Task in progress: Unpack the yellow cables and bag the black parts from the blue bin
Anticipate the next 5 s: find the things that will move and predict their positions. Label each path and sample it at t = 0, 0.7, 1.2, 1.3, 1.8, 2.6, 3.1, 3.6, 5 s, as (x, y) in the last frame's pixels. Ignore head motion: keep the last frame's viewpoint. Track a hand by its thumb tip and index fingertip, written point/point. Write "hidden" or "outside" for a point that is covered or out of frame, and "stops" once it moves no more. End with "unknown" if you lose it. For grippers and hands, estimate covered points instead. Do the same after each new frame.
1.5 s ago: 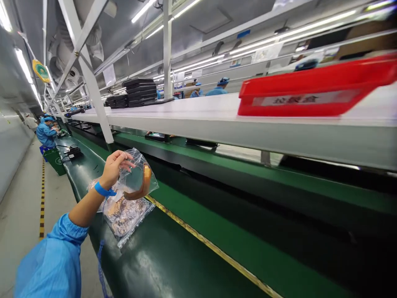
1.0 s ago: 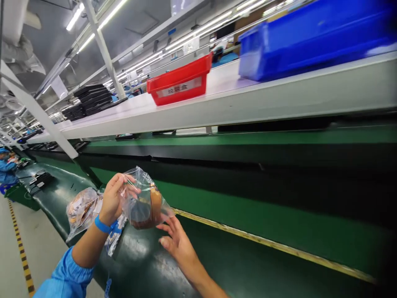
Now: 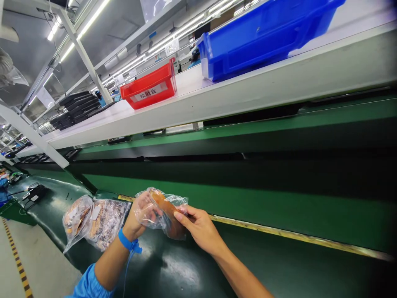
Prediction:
clear plastic zip bag: (163, 213) (160, 214) (165, 216) (165, 217) (163, 219) (168, 224) (170, 210) (172, 209) (187, 211)
bunch of yellow flat cables: (167, 210) (161, 211) (164, 212) (164, 213) (167, 217) (170, 229) (150, 211) (129, 197) (140, 221)
left hand: (156, 205)/(157, 197) (153, 205)/(155, 199) (152, 207)/(150, 207) (153, 206)/(149, 206) (142, 208)/(154, 199) (166, 221)/(167, 210) (135, 198)/(135, 203) (113, 200)/(114, 201) (155, 194)/(169, 200)
right hand: (173, 212)/(170, 217) (172, 216)/(166, 216) (170, 213)/(170, 217) (170, 214)/(172, 217) (173, 209)/(173, 218) (169, 222)/(175, 228) (180, 203)/(186, 211) (183, 200)/(188, 210) (199, 200)/(206, 209)

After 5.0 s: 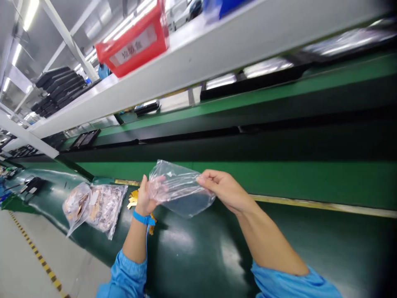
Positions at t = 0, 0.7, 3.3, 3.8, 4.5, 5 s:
clear plastic zip bag: (182, 189) (183, 181) (155, 185) (188, 207) (213, 222) (204, 218)
blue plastic bin: (226, 7) (226, 7) (226, 7) (268, 136) (304, 246) (277, 236)
pile of small black parts: hidden hidden hidden hidden (292, 241) (267, 230)
left hand: (150, 176)/(165, 180) (172, 176)/(176, 183) (143, 176)/(143, 185) (184, 199)/(175, 205) (231, 221)/(226, 229) (229, 216)/(226, 225)
right hand: (194, 178)/(201, 185) (184, 177)/(188, 170) unknown

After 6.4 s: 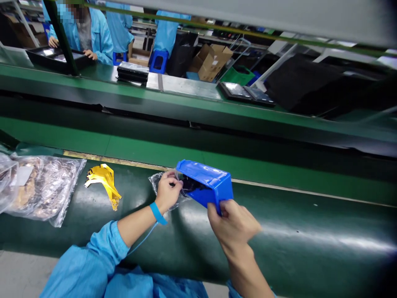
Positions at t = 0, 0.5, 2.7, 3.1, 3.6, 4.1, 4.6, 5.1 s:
clear plastic zip bag: (165, 187) (165, 186) (173, 181) (170, 177) (163, 168) (174, 164) (171, 163) (169, 162)
blue plastic bin: (205, 185) (208, 182) hidden outside outside outside hidden hidden
pile of small black parts: (190, 184) (181, 180) (174, 184) (167, 187) (163, 178) (176, 172) (172, 169) (170, 167)
left hand: (181, 182)/(181, 189) (181, 182)/(181, 189) (174, 167)/(171, 177) (168, 163)/(167, 172) (156, 154)/(157, 162) (165, 157)/(160, 157) (161, 151)/(155, 160) (155, 148)/(154, 157)

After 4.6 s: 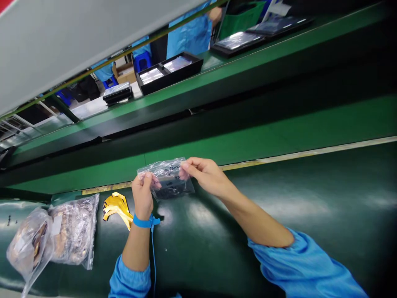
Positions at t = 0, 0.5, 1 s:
left hand: (150, 171)/(154, 179) (141, 172)/(149, 177) (138, 174)/(148, 177)

